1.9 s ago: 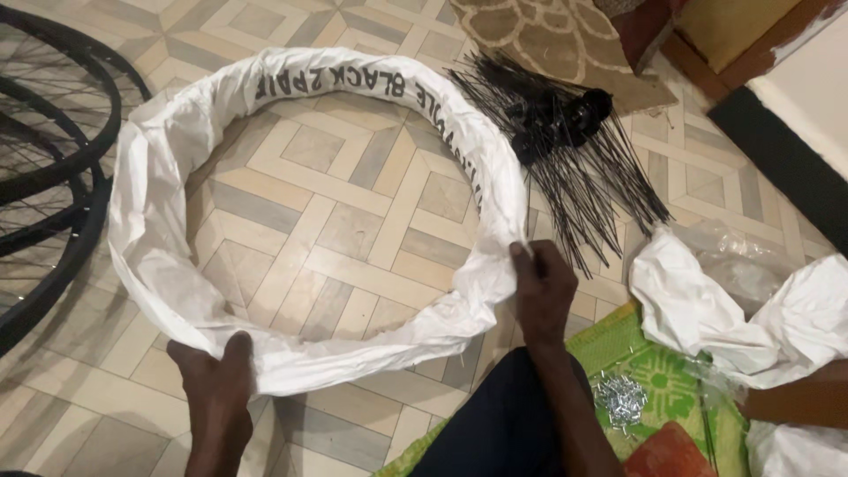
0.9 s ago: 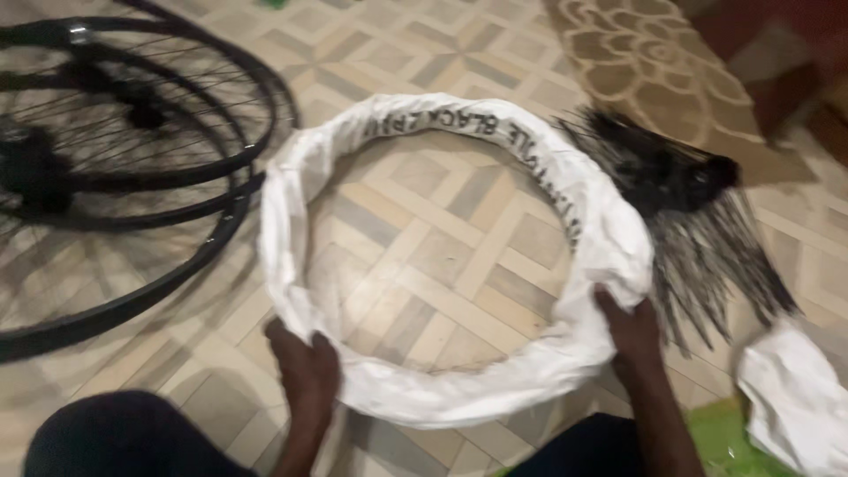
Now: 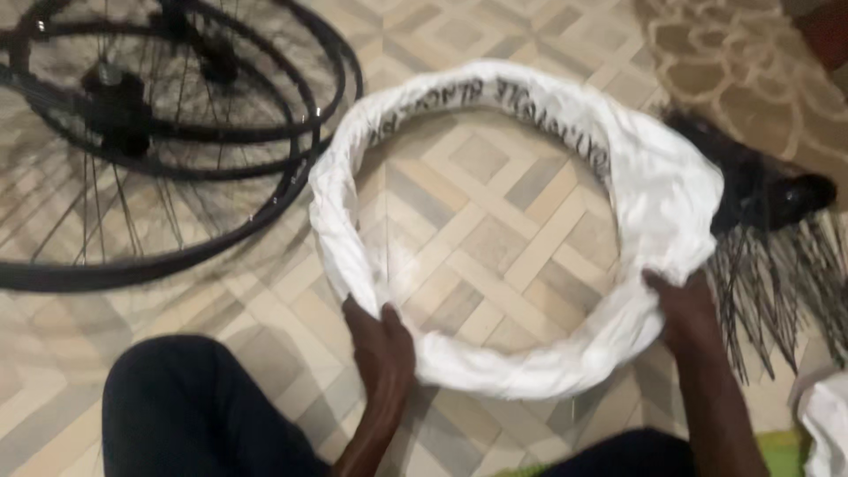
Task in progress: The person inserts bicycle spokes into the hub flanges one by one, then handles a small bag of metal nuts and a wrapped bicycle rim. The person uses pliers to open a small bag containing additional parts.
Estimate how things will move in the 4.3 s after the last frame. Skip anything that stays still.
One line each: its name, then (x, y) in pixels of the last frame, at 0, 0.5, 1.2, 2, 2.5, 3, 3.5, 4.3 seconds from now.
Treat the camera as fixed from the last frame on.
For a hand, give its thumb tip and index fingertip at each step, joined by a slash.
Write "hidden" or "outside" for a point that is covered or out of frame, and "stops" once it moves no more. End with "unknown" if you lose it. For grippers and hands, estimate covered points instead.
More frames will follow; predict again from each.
bicycle rims wrapped in white sack: (507, 228) (499, 219) (500, 200) (513, 201) (509, 188) (520, 183) (518, 187) (518, 190)
left hand: (383, 300)/(352, 288) (319, 244)/(305, 253) (375, 260)/(334, 251) (349, 237)/(338, 250) (318, 249)/(318, 259) (401, 311)/(397, 328) (342, 244)/(344, 256) (353, 244)/(342, 248)
right hand: (646, 280)/(669, 254) (608, 355)/(628, 365) (617, 288)/(627, 284) (556, 317)/(596, 317) (575, 318)/(575, 309) (637, 261)/(650, 245) (572, 334)/(593, 305) (599, 299)/(625, 281)

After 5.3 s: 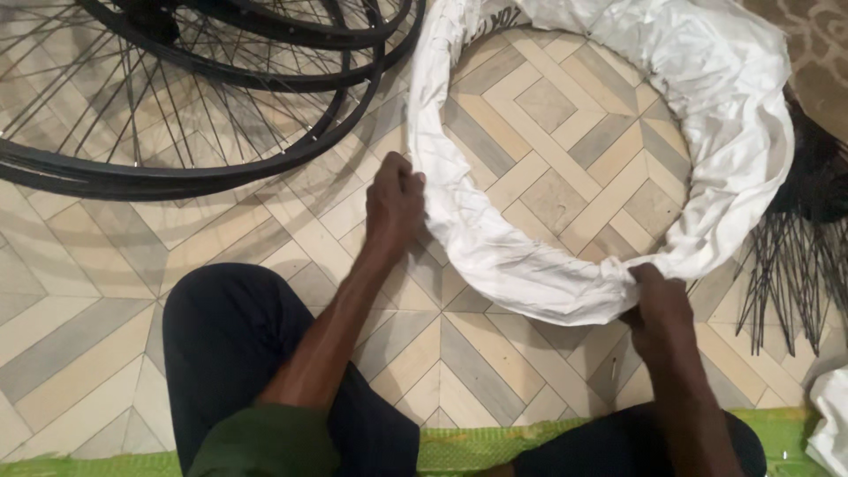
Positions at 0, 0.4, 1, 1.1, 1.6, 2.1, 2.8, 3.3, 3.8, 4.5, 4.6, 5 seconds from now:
bicycle rims wrapped in white sack: (596, 148) (605, 147) (601, 150) (603, 149) (601, 148) (602, 142) (591, 141) (579, 144) (570, 138) (567, 132) stops
left hand: (421, 178)/(413, 184) (492, 268)/(479, 270) (408, 174)/(415, 189) (437, 174)/(430, 193) (405, 171)/(402, 186) (415, 191)/(405, 202) (441, 177)/(426, 194) (405, 167)/(407, 168) (410, 159)/(411, 165) (395, 160)/(400, 160) stops
right hand: (626, 282)/(637, 267) (705, 253)/(705, 259) (704, 255)/(716, 238) (703, 254)/(717, 239) (703, 253)/(723, 253) (628, 271)/(673, 286) (698, 245)/(739, 242) (477, 192)/(482, 182) (439, 188)/(438, 172) (417, 174)/(424, 162) stops

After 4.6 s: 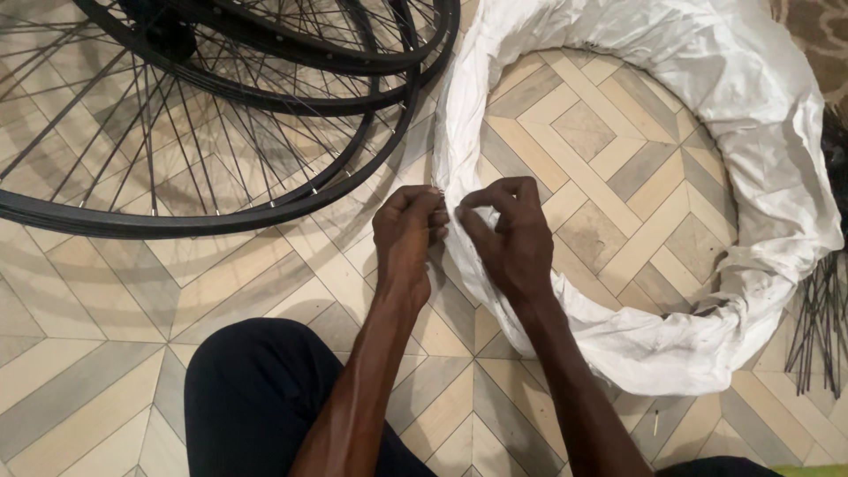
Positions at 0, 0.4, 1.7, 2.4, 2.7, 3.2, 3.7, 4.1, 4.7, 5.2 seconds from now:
left hand: (433, 194)/(439, 193) (427, 195)/(434, 194) (419, 173)/(417, 180) (439, 195)/(445, 196) (447, 198)/(446, 192) (449, 196)/(451, 192) (437, 183)/(436, 173) (439, 193)/(440, 188) (451, 190)/(451, 190) (454, 193)/(453, 188)
right hand: (456, 218)/(469, 201) (462, 215)/(465, 204) (481, 208)/(485, 203) (472, 210)/(478, 198) (466, 203)/(469, 185) (459, 195)/(462, 185) (459, 195)/(468, 188) (462, 196)/(468, 187) (461, 197)/(468, 190) (473, 199)/(473, 183)

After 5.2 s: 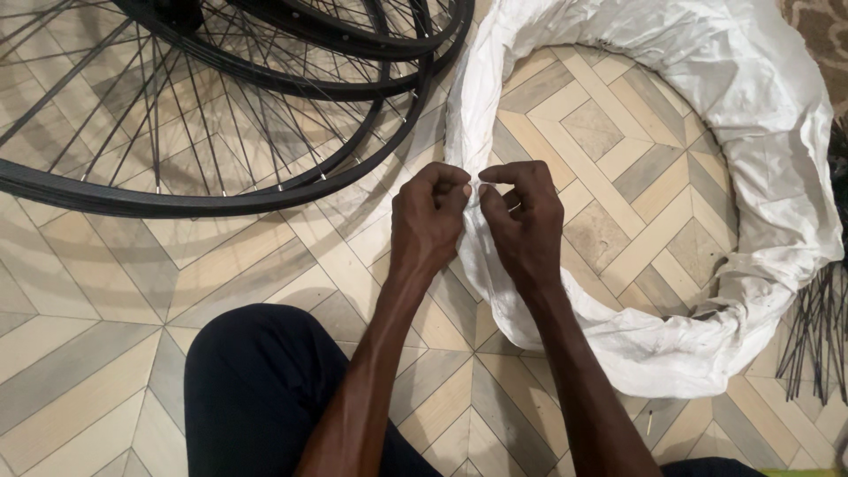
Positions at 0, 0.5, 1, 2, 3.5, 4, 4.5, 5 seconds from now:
bicycle rims wrapped in white sack: (639, 179) (638, 179) (638, 178) (639, 179) (706, 339) stops
left hand: (466, 187)/(465, 182) (467, 186)/(462, 178) (463, 187)/(456, 173) (466, 186)/(457, 178) outside/(816, 468) outside outside outside
right hand: (485, 194)/(487, 177) (494, 188)/(497, 182) (479, 189)/(483, 178) (491, 183)/(493, 185) outside outside outside outside

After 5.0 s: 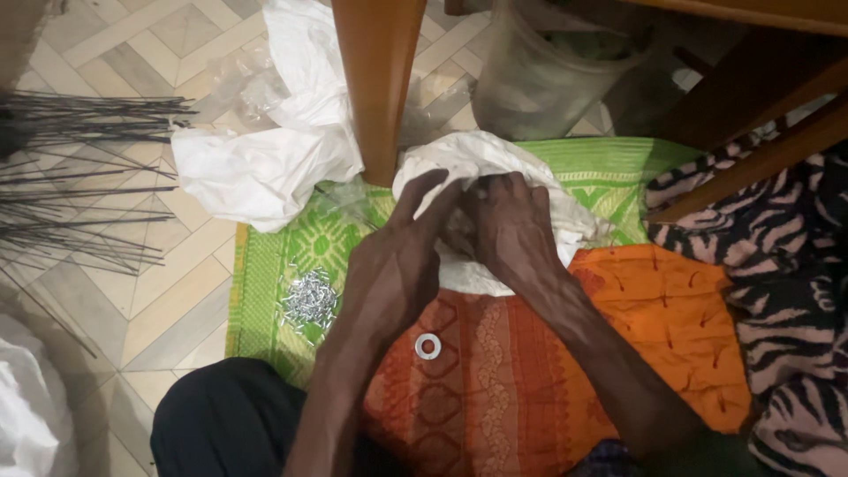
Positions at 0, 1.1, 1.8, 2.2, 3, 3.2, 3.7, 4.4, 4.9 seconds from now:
small white tool bag: (497, 192) (495, 199) (482, 204) (483, 205) (477, 206) (474, 207) (463, 205) (470, 229) outside
dirty beige rag: hidden (512, 314) (510, 353) (510, 353) (510, 353) (510, 353) (510, 353) (510, 353) hidden
red-handled pliers: hidden hidden hidden hidden (494, 249) (520, 237) (559, 219) (622, 160) outside
left hand: (413, 252)/(455, 184) (429, 278)/(478, 195) (435, 304)/(472, 229) (430, 315)/(469, 235) (415, 261)/(416, 184) (421, 260)/(425, 181) (406, 253)/(408, 184) (462, 350)/(482, 304) outside
right hand: (459, 235)/(466, 201) (480, 253)/(472, 251) (437, 260)/(442, 248) (449, 254)/(460, 240) (497, 264)/(501, 266) (515, 245)/(518, 249) (603, 153)/(597, 197) (741, 126)/(687, 186) outside

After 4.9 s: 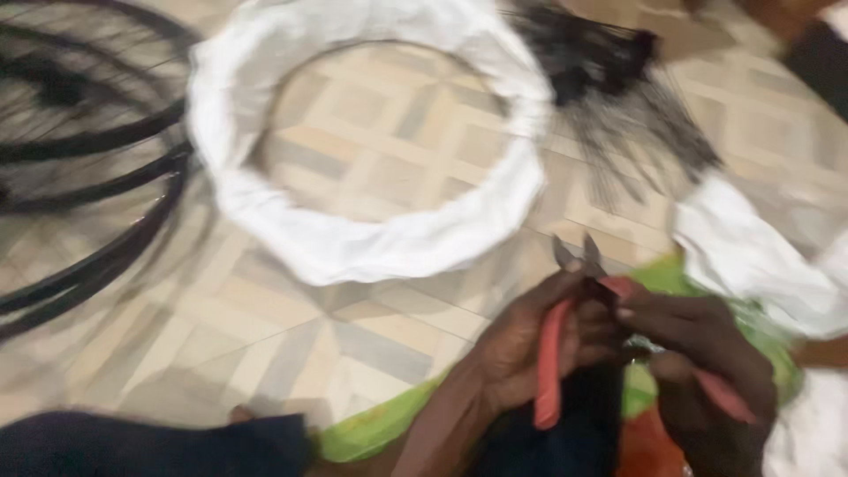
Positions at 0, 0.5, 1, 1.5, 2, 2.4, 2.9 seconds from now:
red-handled pliers: (596, 311) (342, 259) (332, 283) (303, 274) (287, 276) (266, 262) (250, 249)
left hand: (565, 260)/(622, 283) (320, 230)/(374, 234) (273, 230)/(288, 233) (217, 200)/(218, 194) (209, 198)/(216, 202) stops
right hand: (661, 350)/(657, 318) (416, 286)/(396, 300) (321, 312)/(326, 288) (297, 295)/(302, 283) (286, 299)/(290, 285) (253, 272)/(274, 271) (235, 256)/(256, 257)

